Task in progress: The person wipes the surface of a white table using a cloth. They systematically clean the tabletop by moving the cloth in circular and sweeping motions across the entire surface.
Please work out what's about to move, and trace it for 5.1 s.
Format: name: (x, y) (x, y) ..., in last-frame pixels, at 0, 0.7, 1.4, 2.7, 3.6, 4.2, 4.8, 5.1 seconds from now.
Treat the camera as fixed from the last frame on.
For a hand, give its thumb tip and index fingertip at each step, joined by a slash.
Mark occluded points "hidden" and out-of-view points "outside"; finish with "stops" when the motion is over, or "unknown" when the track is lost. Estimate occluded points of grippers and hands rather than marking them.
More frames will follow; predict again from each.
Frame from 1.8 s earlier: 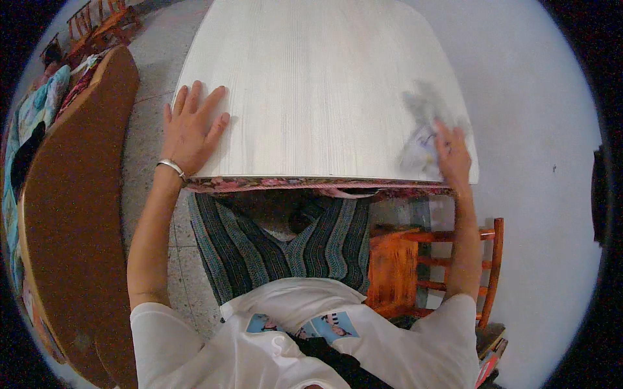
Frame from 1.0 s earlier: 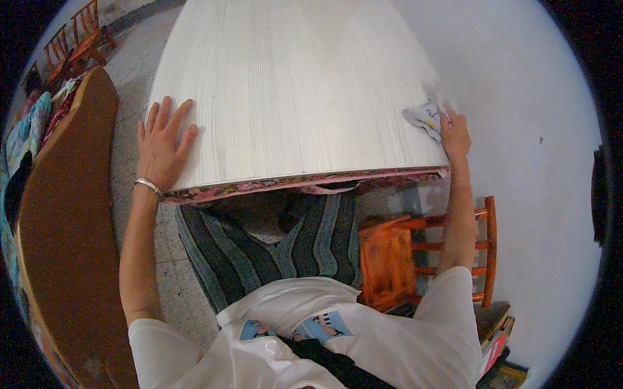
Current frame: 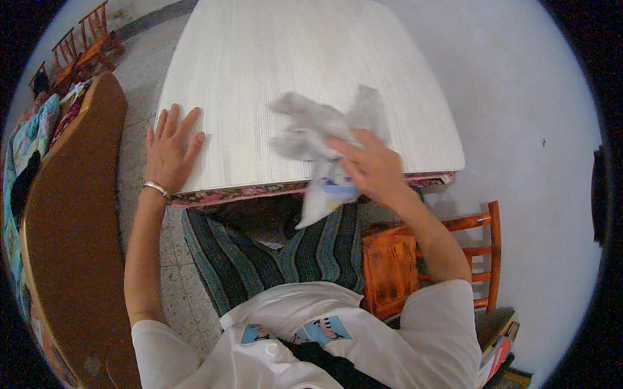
gray-white printed cloth: (327, 141) (276, 114) (271, 60) (234, 66) (352, 57) (258, 137) (371, 132) (435, 129)
left hand: (197, 137)/(195, 111) (198, 138)/(195, 111) (206, 133)/(196, 101) (202, 132)/(185, 99) (199, 143)/(190, 119) (191, 144)/(176, 116) (190, 146)/(181, 122) (186, 142)/(176, 117)
right hand: (349, 157)/(338, 136) (295, 119)/(281, 104) (282, 60)/(276, 49) (239, 67)/(231, 59) (357, 58)/(354, 45) (280, 156)/(260, 144) (386, 140)/(383, 123) (446, 131)/(448, 118)

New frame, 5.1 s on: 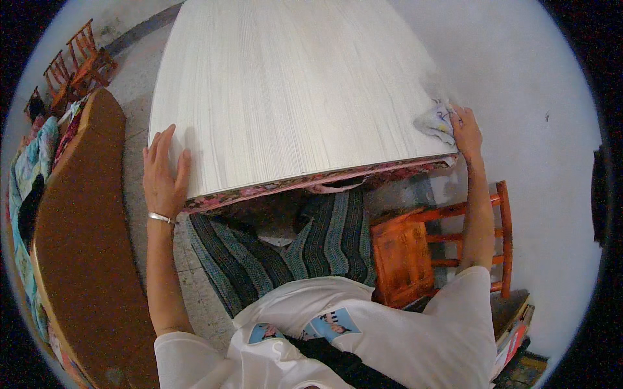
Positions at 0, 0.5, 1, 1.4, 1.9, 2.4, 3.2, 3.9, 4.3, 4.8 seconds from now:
gray-white printed cloth: (438, 115) (318, 134) (356, 58) (258, 145) (313, 45) (252, 144) (309, 134) (298, 123) (234, 72) (375, 94)
right hand: (450, 116)/(451, 103) (339, 145)/(325, 129) (364, 63)/(360, 49) (285, 155)/(264, 143) (314, 42)/(312, 32) (275, 158)/(257, 146) (333, 146)/(320, 128) (309, 138)/(300, 118) (244, 73)/(238, 64) (384, 100)/(382, 86)

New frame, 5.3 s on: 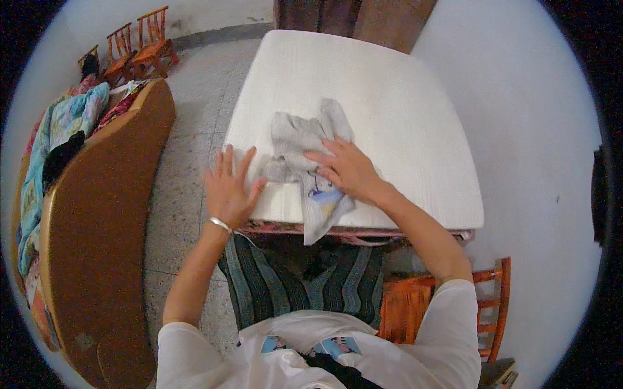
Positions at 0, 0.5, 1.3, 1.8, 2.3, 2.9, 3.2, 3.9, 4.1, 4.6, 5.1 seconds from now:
gray-white printed cloth: (310, 159) (295, 107) (314, 169) (318, 169) (306, 119) (330, 84) (320, 87) (381, 101) (384, 103) (321, 97) (319, 96)
left hand: (258, 180)/(249, 150) (291, 214)/(281, 189) (283, 267)/(299, 246) (254, 267)/(267, 251) (220, 184)/(230, 173) (223, 107)/(234, 103) (223, 79)/(233, 77) (269, 58)/(277, 61) (279, 62)/(287, 66) (300, 52)/(307, 57) (302, 55)/(307, 62)
right hand: (318, 170)/(307, 153) (299, 112)/(298, 104) (308, 184)/(315, 167) (313, 184)/(318, 167) (302, 129)/(304, 114) (325, 87)/(332, 81) (316, 90)/(325, 86) (381, 100)/(390, 101) (379, 103)/(389, 103) (310, 96)/(325, 96) (308, 94)/(322, 95)

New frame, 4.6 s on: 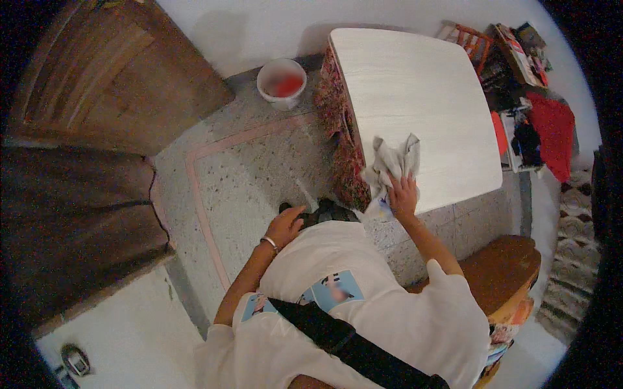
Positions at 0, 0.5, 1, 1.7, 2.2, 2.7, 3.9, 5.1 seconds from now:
gray-white printed cloth: (390, 172) (389, 175) (362, 78) (355, 59) (366, 48) (407, 59) (429, 149) (415, 189)
left hand: (302, 221)/(305, 207) (295, 217)/(302, 205) (304, 161)/(311, 151) (316, 113)/(326, 106) (324, 68)/(335, 54) (332, 70)/(339, 53) (326, 77)/(337, 47) (287, 144)/(309, 134)
right hand: (389, 185)/(389, 169) (384, 188)/(388, 172) (360, 87)/(363, 74) (353, 72)/(356, 58) (359, 57)/(365, 45) (402, 63)/(410, 57) (420, 157)/(431, 153) (405, 192)/(417, 193)

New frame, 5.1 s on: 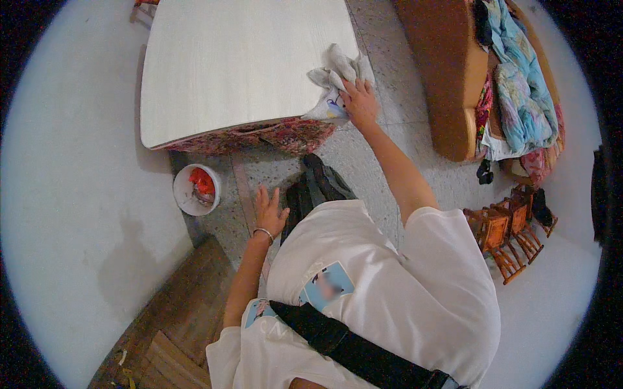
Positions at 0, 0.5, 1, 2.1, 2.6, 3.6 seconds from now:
gray-white printed cloth: (339, 82) (344, 87) (340, 89) (402, 45) (399, 21) outside
left hand: (286, 209)/(276, 187) (304, 209)/(296, 188) (331, 200)/(322, 179) (417, 46)/(408, 51) (401, 20)/(391, 21) outside
right hand: (342, 93)/(343, 79) (347, 98)/(348, 85) (347, 107)/(346, 95) (412, 59)/(407, 53) (404, 19)/(399, 19) outside

